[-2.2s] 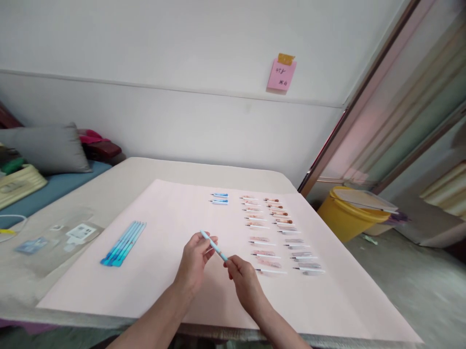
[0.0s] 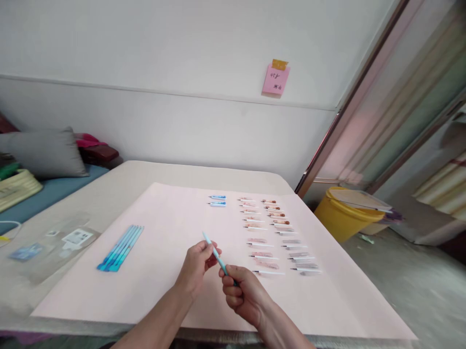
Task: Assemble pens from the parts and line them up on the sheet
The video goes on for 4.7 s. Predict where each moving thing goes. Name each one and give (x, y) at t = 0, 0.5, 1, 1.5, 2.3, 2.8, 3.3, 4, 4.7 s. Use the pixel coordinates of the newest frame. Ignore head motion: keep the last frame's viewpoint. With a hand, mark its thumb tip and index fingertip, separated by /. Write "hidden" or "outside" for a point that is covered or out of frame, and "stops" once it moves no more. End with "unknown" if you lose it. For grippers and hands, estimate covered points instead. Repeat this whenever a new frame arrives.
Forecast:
turquoise gradient pen: (218, 257) (214, 256) (216, 257) (209, 250) (209, 253) (213, 265) (166, 258) (118, 251) (118, 249)
left hand: (214, 242)/(217, 246) (213, 241)/(214, 246) (217, 244)/(217, 250) (206, 239)/(205, 241) (210, 238)/(212, 243) (213, 242)/(212, 240) (211, 244)/(215, 237) (196, 234)/(202, 228) (197, 234)/(203, 229)
right hand: (226, 266)/(224, 272) (223, 264)/(222, 275) (225, 259)/(225, 271) (228, 262)/(227, 258) (224, 279)/(222, 271) (222, 279)/(221, 269) unknown

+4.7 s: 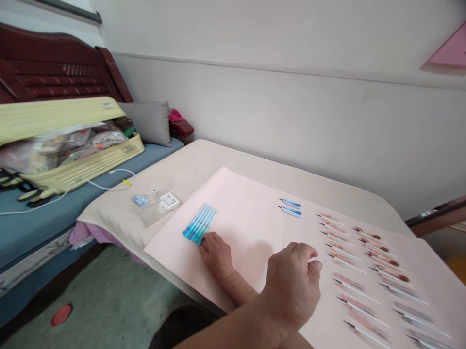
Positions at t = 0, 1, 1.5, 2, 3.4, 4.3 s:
pale blue pen barrel: (290, 214) (290, 214) (290, 214) (290, 214) (293, 249) (300, 278)
thin pen refill: (288, 209) (288, 209) (288, 209) (288, 209) (297, 247) (312, 280)
dark blue pen cap: (293, 210) (293, 210) (293, 210) (293, 210) (294, 245) (303, 272)
left hand: (318, 262)/(322, 256) (319, 263)/(322, 258) (316, 261)/(322, 259) (320, 262)/(327, 267) (304, 245)/(305, 248) (303, 292)/(294, 281)
right hand: (204, 246)/(203, 242) (204, 246)/(203, 242) (204, 245)/(205, 239) (292, 223)/(288, 217) (307, 256)/(296, 247) (321, 301)/(314, 298)

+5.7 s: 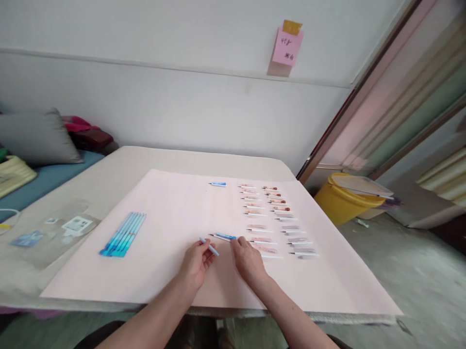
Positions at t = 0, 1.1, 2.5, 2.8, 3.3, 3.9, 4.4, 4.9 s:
pale blue pen barrel: (210, 246) (191, 231) (214, 241) (215, 244) (208, 242) (196, 234) (201, 235) (205, 236)
thin pen refill: (222, 238) (217, 245) (223, 250) hidden hidden hidden hidden hidden
dark blue pen cap: (226, 237) (226, 237) (226, 237) (226, 237) (226, 237) (224, 245) stops
left hand: (210, 242)/(209, 240) (190, 227)/(189, 227) (214, 236)/(213, 238) (218, 238)/(217, 243) (209, 236)/(208, 237) (197, 230)/(196, 231) (203, 230)/(202, 232) (207, 230)/(206, 233)
right hand: (239, 249)/(235, 248) (233, 252)/(230, 254) (231, 252)/(228, 256) (229, 252)/(226, 258) (232, 245)/(231, 246) (234, 248)/(229, 250) (229, 249)/(225, 251) (231, 252)/(226, 256)

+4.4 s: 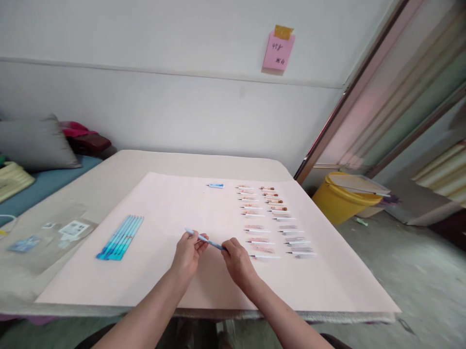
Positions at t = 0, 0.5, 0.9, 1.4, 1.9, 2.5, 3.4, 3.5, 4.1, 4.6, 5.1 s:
dark blue pen cap: (219, 247) (221, 249) (223, 248) (219, 251) (219, 252) (219, 252) (220, 262) (221, 263) (214, 260) (212, 260) (215, 270)
left hand: (199, 231)/(198, 233) (204, 231)/(203, 234) (205, 229)/(207, 231) (206, 231)/(205, 233) (205, 231)/(204, 230) (204, 230)/(202, 225) (206, 231)/(201, 225) (207, 232)/(201, 225) (200, 229)/(195, 223) (199, 229)/(195, 222) (208, 232)/(203, 224)
right hand: (226, 250)/(222, 252) (227, 252)/(223, 256) (224, 252)/(220, 250) (221, 253)/(219, 260) (221, 254)/(221, 263) (222, 254)/(224, 265) (218, 254)/(216, 262) (219, 256)/(216, 262) (222, 249)/(217, 257) (218, 271)/(211, 257) (221, 265)/(221, 260)

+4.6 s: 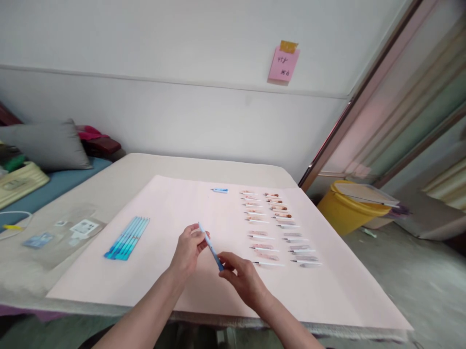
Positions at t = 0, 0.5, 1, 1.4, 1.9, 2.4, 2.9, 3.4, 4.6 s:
pale blue pen barrel: (206, 238) (214, 240) (181, 243) (149, 232) stops
dark blue pen cap: (218, 262) (222, 271) (181, 269) (141, 252) (134, 253) stops
pale blue pen barrel: (220, 192) (220, 192) (220, 192) (220, 192) (220, 192) (220, 192) (220, 192) (220, 192) (217, 234)
thin pen refill: (218, 190) (218, 190) (218, 190) (218, 190) (218, 190) (218, 190) (218, 190) (218, 190) (216, 231)
dark blue pen cap: (221, 190) (221, 190) (221, 190) (221, 190) (221, 190) (221, 190) (221, 190) (221, 190) (219, 230)
left hand: (205, 232)/(200, 225) (214, 235)/(208, 227) (216, 239)/(218, 226) (204, 232)/(209, 221) (196, 228)/(201, 215) (195, 227)/(200, 215) (194, 226)/(199, 215) (203, 224)/(208, 221) (187, 210)/(187, 209)
right hand: (222, 275)/(216, 260) (225, 269)/(225, 264) (175, 263)/(175, 255) (142, 249)/(143, 241) (138, 247)/(139, 244) (134, 260)/(133, 254) (134, 260)/(133, 254) (209, 201)/(208, 199) (223, 233)/(220, 232)

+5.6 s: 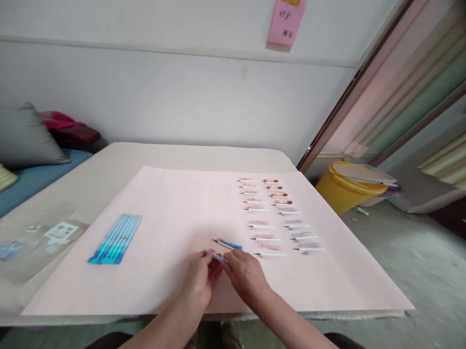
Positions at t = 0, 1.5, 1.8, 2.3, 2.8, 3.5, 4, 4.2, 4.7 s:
pale blue pen barrel: (215, 256) (191, 234) (196, 237) (214, 249) (201, 240) (193, 235) (202, 238) stops
thin pen refill: (224, 245) (216, 252) (218, 253) hidden hidden hidden hidden hidden hidden
dark blue pen cap: (231, 244) (231, 244) (231, 244) (231, 244) (232, 245) (221, 252) (224, 253) stops
left hand: (213, 251)/(212, 250) (188, 229)/(190, 229) (195, 231)/(195, 233) (217, 243)/(216, 247) (202, 236)/(199, 237) (195, 231)/(193, 232) (204, 233)/(202, 235) stops
right hand: (230, 259)/(228, 260) (231, 261)/(230, 264) (231, 261)/(231, 265) (230, 261)/(231, 267) (243, 249)/(241, 248) (230, 259)/(229, 258) (231, 258)/(230, 260) (231, 258)/(229, 260) (232, 258)/(228, 256)

